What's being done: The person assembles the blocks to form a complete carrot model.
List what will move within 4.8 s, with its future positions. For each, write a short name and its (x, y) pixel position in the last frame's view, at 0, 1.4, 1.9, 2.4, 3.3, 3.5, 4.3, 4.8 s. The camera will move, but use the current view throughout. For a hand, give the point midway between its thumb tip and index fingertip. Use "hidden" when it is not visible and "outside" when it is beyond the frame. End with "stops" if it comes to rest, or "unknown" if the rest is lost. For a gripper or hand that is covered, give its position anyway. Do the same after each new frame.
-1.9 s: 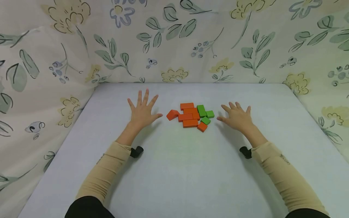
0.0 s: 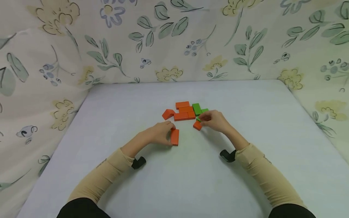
orange rectangular block: (181, 116) (177, 120) (180, 122) (186, 131) (183, 140) stops
right hand: (200, 121) (179, 120) (181, 123) (184, 132) (182, 142) (181, 139) (185, 108) (183, 110)

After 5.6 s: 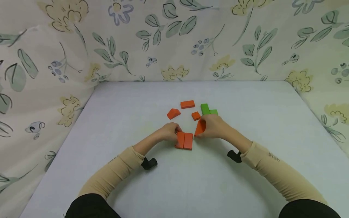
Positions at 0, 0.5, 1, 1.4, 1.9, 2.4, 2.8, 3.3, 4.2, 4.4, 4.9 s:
orange rectangular block: (200, 128) (198, 141) (197, 140) (197, 137) (198, 136) (196, 134) stops
orange square block: (203, 124) (203, 124) (203, 124) (203, 124) (203, 124) (203, 124) (203, 126) (200, 126) (185, 153) (185, 152) (184, 148)
right hand: (198, 130) (195, 143) (195, 143) (195, 140) (194, 139) (200, 125) (203, 126) (202, 128) (185, 154) (185, 154) (186, 151)

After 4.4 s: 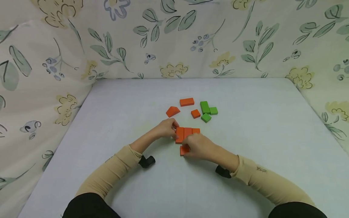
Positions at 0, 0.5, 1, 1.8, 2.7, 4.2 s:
orange square block: (196, 113) (196, 113) (196, 113) (195, 116) (195, 150) (192, 148)
right hand: (184, 153) (185, 150) (192, 120) (196, 116) (194, 153) (197, 154)

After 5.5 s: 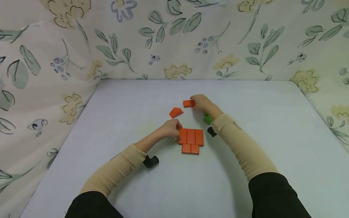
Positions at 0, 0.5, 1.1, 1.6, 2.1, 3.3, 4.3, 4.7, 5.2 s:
orange rectangular block: (190, 104) (191, 107) (193, 132) (191, 159) (191, 158) (188, 156) stops
orange triangular block: (176, 112) (176, 112) (176, 112) (176, 112) (176, 112) (176, 112) (180, 112) (188, 119) (191, 153)
right hand: (193, 102) (195, 107) (197, 135) (195, 162) (195, 162) (186, 117) (180, 113) (187, 122) (191, 157)

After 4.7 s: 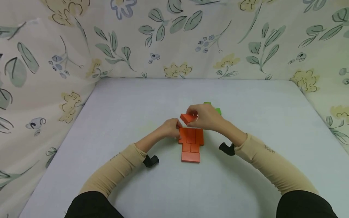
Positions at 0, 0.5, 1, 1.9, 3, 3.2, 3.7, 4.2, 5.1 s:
orange triangular block: (188, 119) (191, 153) (190, 166) stops
green rectangular block: (207, 104) (207, 104) (207, 104) (207, 104) (206, 106) (200, 106) (191, 123) stops
right hand: (188, 122) (192, 156) (190, 168) (191, 165) (208, 109) (202, 107) (192, 123) stops

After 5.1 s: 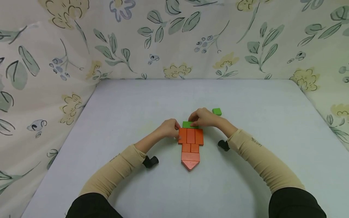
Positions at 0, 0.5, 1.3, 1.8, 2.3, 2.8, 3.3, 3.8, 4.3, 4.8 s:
green square block: hidden hidden (205, 116) (185, 114) (182, 117) stops
green square block: (217, 111) (217, 111) (217, 111) (217, 111) (217, 111) (217, 111) (217, 112) (217, 113) (206, 115) (197, 119)
right hand: (189, 125) (191, 121) (206, 115) (187, 114) (183, 116) (182, 117) (189, 109) (218, 112) (207, 115) (197, 118)

